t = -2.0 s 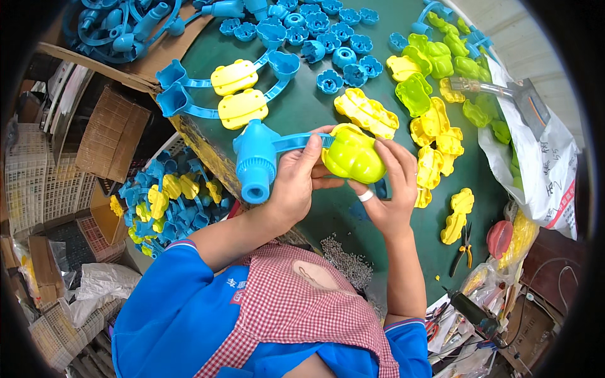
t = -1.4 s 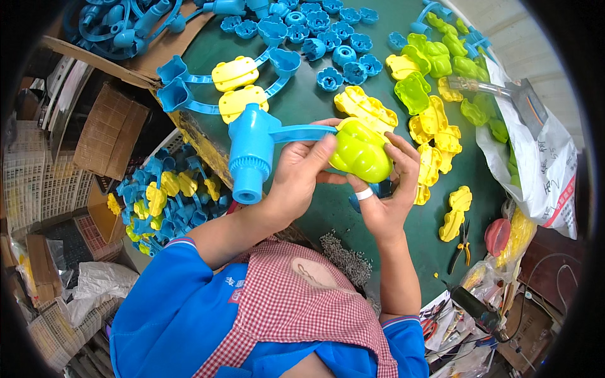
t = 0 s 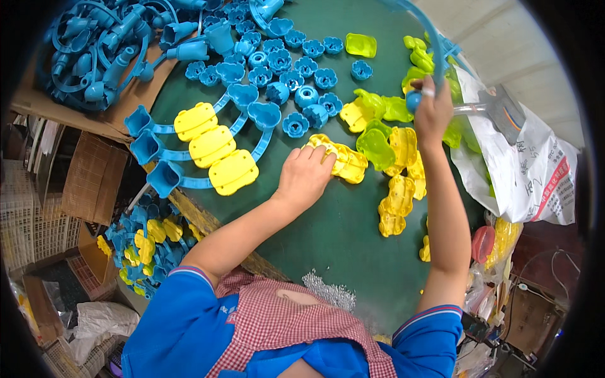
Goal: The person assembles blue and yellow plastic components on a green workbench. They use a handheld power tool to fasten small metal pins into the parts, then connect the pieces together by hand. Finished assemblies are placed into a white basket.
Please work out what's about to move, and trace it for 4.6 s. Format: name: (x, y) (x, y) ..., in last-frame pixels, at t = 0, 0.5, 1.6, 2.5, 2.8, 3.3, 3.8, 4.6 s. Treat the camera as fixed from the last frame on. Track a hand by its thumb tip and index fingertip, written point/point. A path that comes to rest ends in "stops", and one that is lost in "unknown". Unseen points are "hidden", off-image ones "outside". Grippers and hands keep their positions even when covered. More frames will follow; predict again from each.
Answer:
curved blue plastic arch: (433, 38) (402, 179) (328, 181) (273, 215) (270, 219) (285, 207) (271, 208) (327, 253)
yellow plastic car base: (324, 149) (330, 194) (344, 227) (287, 229) (284, 233) (316, 200) (296, 203) (332, 253)
lime green plastic car shell: hidden hidden hidden (323, 211) (319, 222) (321, 222) (307, 219) hidden
yellow plastic car base: (350, 164) (352, 177) stops
left hand: (326, 178)/(332, 157) (326, 198)/(317, 183) (312, 208)/(330, 183) (276, 219)/(278, 200) (257, 212)/(267, 201) (288, 207)/(302, 194) (289, 222)/(290, 198) (325, 246)/(328, 227)
right hand: (426, 77)/(422, 83) (376, 232)/(376, 232) (337, 245)/(332, 253) (321, 234)/(312, 222) (335, 234)/(318, 213) (322, 239)/(344, 210) (305, 252)/(323, 203) (461, 315)/(475, 319)

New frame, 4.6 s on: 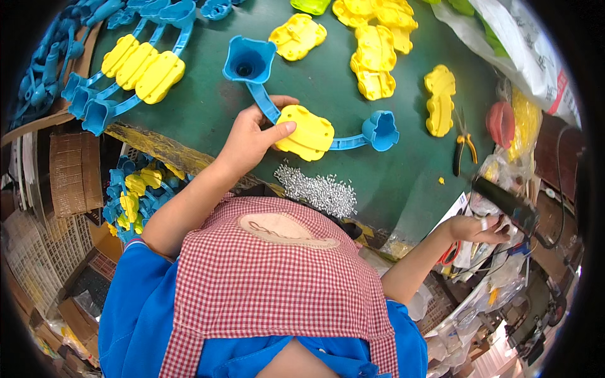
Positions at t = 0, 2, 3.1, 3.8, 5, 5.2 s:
black electric screwdriver: (506, 203) (438, 236) (450, 183) (431, 218) (441, 222) (436, 221)
curved blue plastic arch: (298, 135) (318, 133) (286, 96) (322, 136) (318, 128) (318, 128)
yellow plastic car base: (303, 132) (326, 132) (337, 141) (334, 134) (322, 127) (322, 127)
left hand: (292, 125)/(293, 105) (330, 194)/(329, 185) (332, 138)/(334, 130) (324, 156)/(338, 129) (318, 186)/(315, 177) (321, 185)/(314, 175)
right hand: (496, 213)/(511, 222) (424, 270)/(461, 178) (410, 179)/(440, 121) (396, 229)/(444, 151) (427, 279)/(459, 147) (421, 275)/(454, 140)

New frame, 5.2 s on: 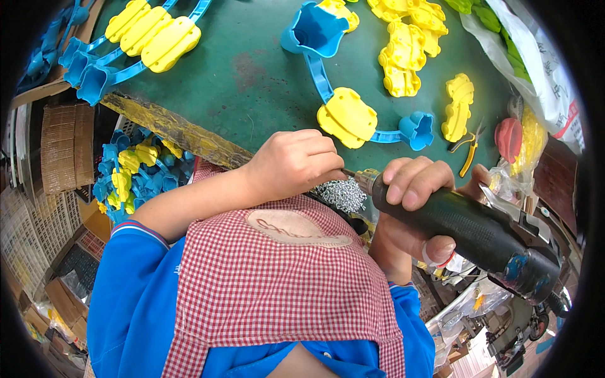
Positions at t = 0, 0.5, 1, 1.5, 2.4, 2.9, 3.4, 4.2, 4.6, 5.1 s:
black electric screwdriver: (468, 232) (471, 211) (460, 155) (467, 187) (453, 160) (479, 159) (485, 166) (432, 200) (422, 191) (454, 222)
blue arch with yellow and green toy car: (171, 43) (171, 43) (171, 43) (171, 43) (171, 43) (171, 43) (171, 43) (336, 119) (344, 113) (344, 113)
curved blue plastic arch: (340, 118) (340, 118) (336, 107) (340, 111) (347, 87) (139, 160) (150, 130) hidden hidden hidden
yellow plastic car base: (347, 117) (347, 117) (348, 119) (352, 115) (361, 114) (141, 174) (155, 138) (161, 149) hidden hidden
left hand: (338, 177)/(333, 167) (340, 154)/(339, 144) (325, 113)/(326, 113) (330, 135)/(324, 123) (355, 121)/(335, 112) (142, 177)/(151, 170) (180, 141)/(169, 132) (325, 112)/(323, 100) (311, 158)/(305, 150) (333, 172)/(334, 163)
right hand: (450, 282)/(489, 156) (459, 272)/(500, 145) (422, 178)/(456, 86) (470, 252)/(502, 114) (433, 175)/(424, 116) (501, 188)/(473, 127) (491, 180)/(464, 131) (394, 209)/(423, 134) (390, 206)/(415, 131) (438, 269)/(474, 155)

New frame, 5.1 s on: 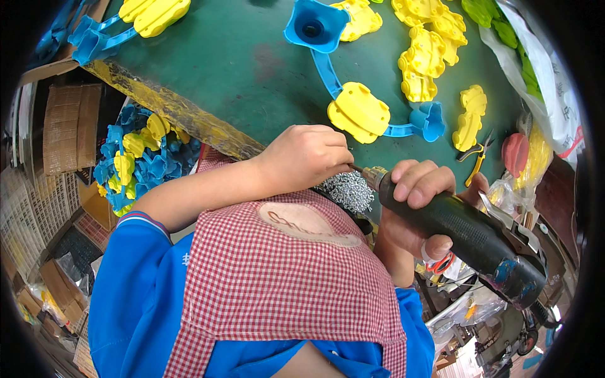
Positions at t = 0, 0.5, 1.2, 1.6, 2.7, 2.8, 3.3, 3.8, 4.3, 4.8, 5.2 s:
black electric screwdriver: (463, 232) (484, 197) (482, 224) (465, 234) (471, 208) (479, 188) (447, 195) (464, 218) (456, 223) (452, 162) (500, 184)
blue arch with yellow and green toy car: (359, 112) (367, 119) (368, 110) (368, 114) (360, 112) (362, 113) (359, 111) (359, 111) (359, 111) (366, 113) (115, 172)
left hand: (344, 171)/(346, 162) (365, 123)/(371, 112) (365, 152)/(369, 142) (357, 145)/(372, 123) (342, 134)/(326, 102) (335, 121)/(316, 101) (327, 127)/(320, 122) (336, 157)/(332, 149) (341, 137)/(323, 99) (365, 125)/(347, 115) (117, 176)/(129, 165)
right hand: (445, 276)/(487, 167) (465, 200)/(502, 136) (473, 273)/(519, 177) (436, 262)/(489, 172) (455, 257)/(507, 137) (455, 237)/(495, 113) (415, 225)/(449, 122) (450, 272)/(499, 152) (433, 277)/(512, 170) (445, 213)/(430, 123) (514, 229)/(530, 148)

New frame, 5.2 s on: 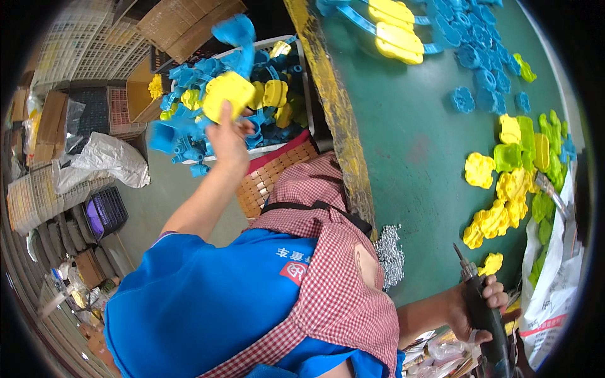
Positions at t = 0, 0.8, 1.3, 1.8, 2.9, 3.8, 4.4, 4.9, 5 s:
black electric screwdriver: (487, 317) (485, 306) (484, 308) (456, 311) (455, 333) (470, 324) (470, 329) (462, 324) (458, 328)
blue arch with yellow and green toy car: (228, 96) (295, 95) hidden hidden hidden hidden hidden hidden hidden
blue arch with yellow and green toy car: (399, 43) (399, 43) (399, 43) (431, 202) (421, 221) (421, 221) (431, 236) (437, 239) (440, 235)
left hand: (223, 101)/(238, 102) (308, 91)/(312, 100) (325, 60)/(307, 50) (428, 192)/(430, 178) (395, 257)/(404, 251) (421, 249)/(425, 247) (420, 243)/(433, 240) (414, 235)/(436, 236) (414, 238)/(434, 237)
right hand: (482, 343)/(512, 307) (486, 323)/(498, 287) (482, 318)/(482, 284) (446, 311)/(477, 274) (436, 355)/(486, 308) (464, 316)/(484, 283) (452, 351)/(498, 305) (445, 334)/(487, 295) (440, 337)/(480, 292)

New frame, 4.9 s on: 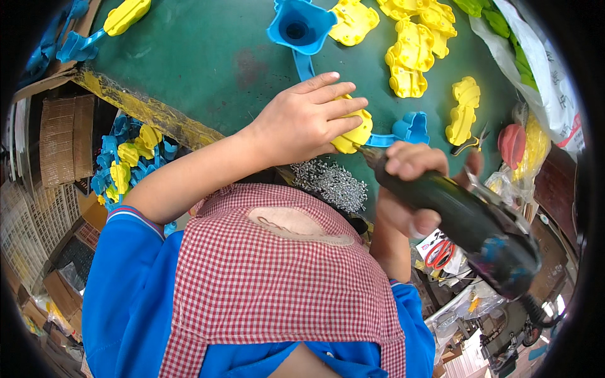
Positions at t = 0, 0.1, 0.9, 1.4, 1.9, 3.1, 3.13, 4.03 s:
black electric screwdriver: (458, 217) (458, 224) (460, 244) (464, 239) (461, 235) (456, 217) (455, 221) (439, 226)
left hand: (333, 140)/(355, 121) (335, 143)/(352, 124) (330, 174)/(336, 167) (328, 166)/(332, 156) (328, 160)/(331, 152) (325, 144)/(328, 126) (326, 141)/(325, 120) (334, 142)/(317, 100)
right hand: (432, 251)/(476, 146) (429, 257)/(464, 147) (443, 292)/(496, 177) (452, 295)/(510, 184) (443, 287)/(496, 156) (440, 276)/(503, 133) (434, 276)/(502, 137) (420, 279)/(499, 156)

